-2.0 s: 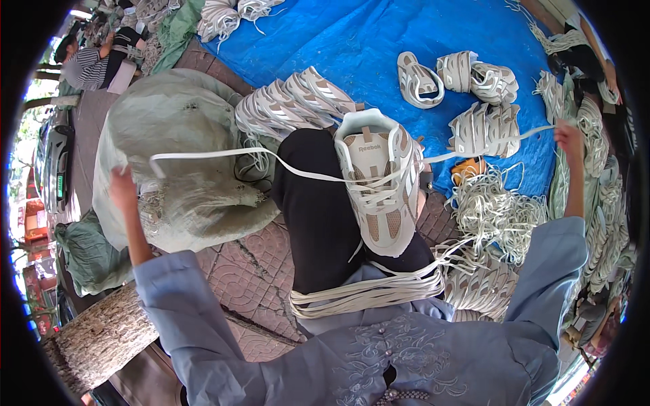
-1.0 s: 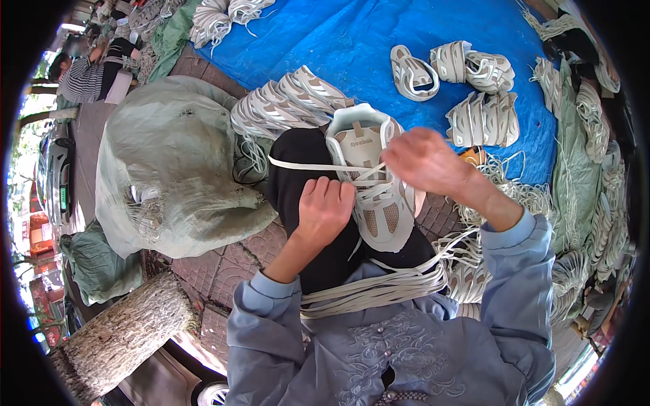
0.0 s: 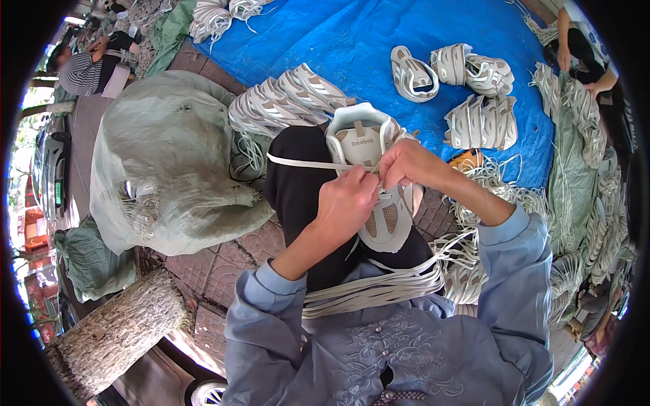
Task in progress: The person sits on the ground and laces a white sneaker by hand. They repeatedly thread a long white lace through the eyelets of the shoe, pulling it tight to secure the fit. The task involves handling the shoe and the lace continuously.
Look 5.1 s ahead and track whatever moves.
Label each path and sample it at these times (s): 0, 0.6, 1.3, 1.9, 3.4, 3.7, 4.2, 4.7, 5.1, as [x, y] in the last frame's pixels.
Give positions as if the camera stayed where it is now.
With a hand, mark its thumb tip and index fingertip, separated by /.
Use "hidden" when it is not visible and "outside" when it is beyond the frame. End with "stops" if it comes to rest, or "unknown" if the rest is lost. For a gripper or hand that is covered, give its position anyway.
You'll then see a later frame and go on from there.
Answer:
left hand: [372, 190]/[371, 184] [349, 172]/[350, 162] [330, 170]/[335, 161] [137, 170]/[142, 162] [336, 179]/[337, 178] [337, 185]/[341, 182] [345, 189]/[345, 180] stops
right hand: [389, 183]/[389, 181] [393, 189]/[400, 185] [406, 135]/[403, 123] [439, 91]/[430, 85] [364, 177]/[364, 174] [362, 184]/[370, 186] [381, 175]/[378, 175] [385, 181]/[384, 177] [395, 176]/[395, 175]

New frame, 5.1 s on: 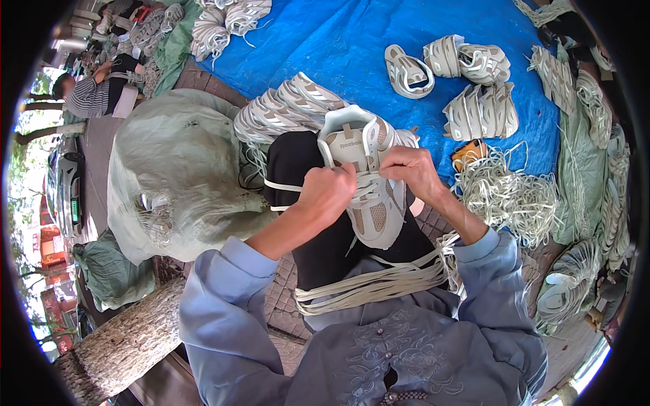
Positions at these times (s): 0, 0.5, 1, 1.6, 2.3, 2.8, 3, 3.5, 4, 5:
long white shoelace: [365, 184] [371, 183] [370, 184] [355, 183] [356, 175] [378, 172] [366, 173] stops
left hand: [338, 185]/[338, 181] [363, 163]/[364, 162] [366, 164]/[367, 165] [322, 194]/[330, 193] [170, 167]/[171, 162] [235, 163]/[231, 154] [337, 183]/[342, 174] [335, 176]/[337, 174] [340, 183]/[344, 178] [334, 182]/[335, 179]
right hand: [387, 172]/[387, 170] [387, 168]/[392, 166] [387, 169]/[389, 165] [379, 178]/[381, 170] [505, 65]/[494, 64] [513, 89]/[509, 90] [457, 106]/[455, 96] [377, 160]/[366, 158] [364, 155]/[354, 152] [385, 161]/[376, 149]

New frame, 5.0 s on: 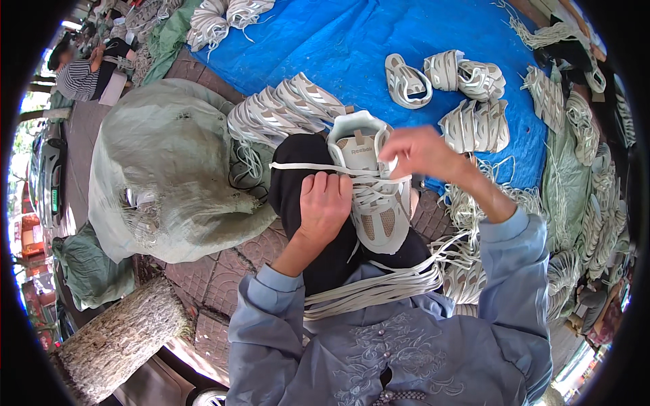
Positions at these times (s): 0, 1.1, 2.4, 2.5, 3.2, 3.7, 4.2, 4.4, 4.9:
left hand: [340, 188]/[341, 186] [341, 176]/[345, 166] [355, 168]/[355, 161] [369, 174]/[367, 169] [147, 124]/[159, 117] [129, 204]/[132, 201] [133, 173]/[140, 166] [273, 162]/[280, 152] [350, 177]/[355, 170]
right hand: [394, 171]/[386, 159] [393, 190]/[396, 188] [384, 169]/[382, 168] [383, 165]/[383, 165] [352, 168]/[341, 163] [579, 103]/[572, 91] [547, 108]/[538, 95] [395, 165]/[389, 167] [383, 170]/[386, 170]

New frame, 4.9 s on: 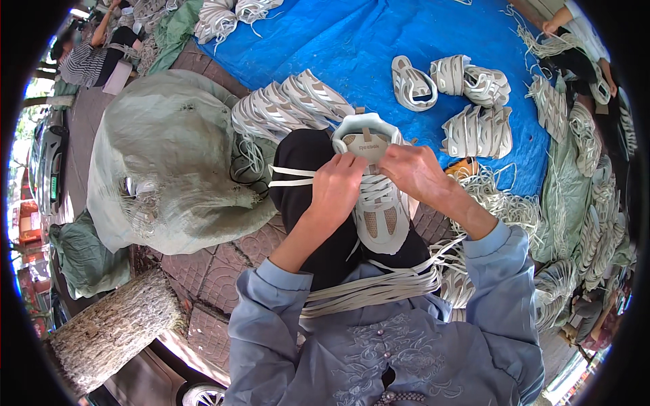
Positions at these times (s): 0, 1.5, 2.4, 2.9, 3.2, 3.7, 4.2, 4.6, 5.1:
right hand: [387, 169]/[390, 169] [374, 169]/[376, 169] [376, 175]/[379, 171] [374, 177]/[379, 172] [374, 177]/[379, 173] [378, 180]/[379, 176] [379, 163]/[374, 154] [382, 184]/[377, 165] [371, 166]/[369, 157]

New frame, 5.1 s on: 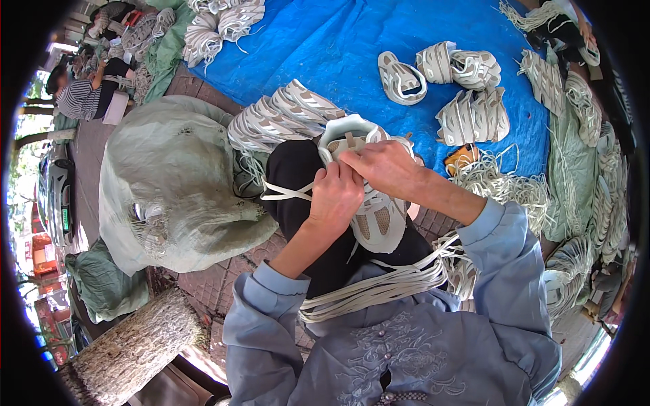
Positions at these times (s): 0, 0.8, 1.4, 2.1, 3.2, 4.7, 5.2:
long white shoelace: [369, 193] [370, 192] [367, 191] [360, 181] [353, 182] [361, 184] [368, 181]
left hand: [348, 183]/[347, 177] [346, 180]/[347, 173] [345, 180]/[345, 171] [143, 205]/[142, 201] [142, 214]/[141, 209] [343, 181]/[348, 198] [356, 166]/[359, 179]
right hand: [359, 168]/[355, 159] [355, 163]/[348, 151] [353, 164]/[338, 145] [464, 91]/[465, 90] [574, 60]/[575, 61] unknown

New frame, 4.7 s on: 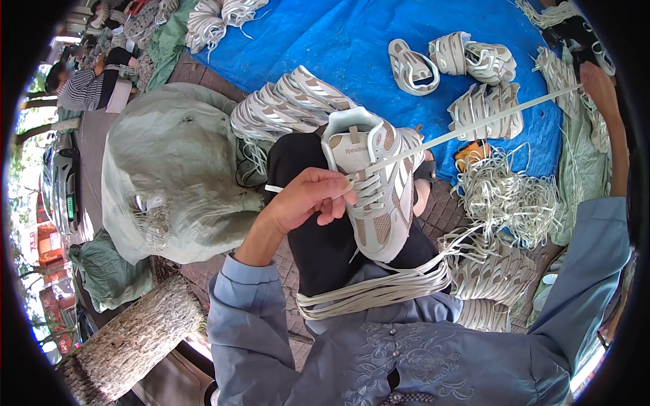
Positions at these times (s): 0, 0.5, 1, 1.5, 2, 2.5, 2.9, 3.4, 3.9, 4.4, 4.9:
long white shoelace: [367, 184] [374, 180] [370, 180] [379, 180] [368, 180] [378, 173] [374, 172] [368, 179] [365, 181] [368, 181] [368, 186]
left hand: [347, 181]/[352, 198] [362, 162]/[365, 177] [343, 182]/[342, 174] [366, 168]/[365, 165] [339, 168]/[339, 158] [330, 206]/[327, 197] [293, 163]/[310, 158] [145, 202]/[149, 196] [132, 227]/[135, 224] [283, 170]/[284, 163] [335, 177]/[334, 179]

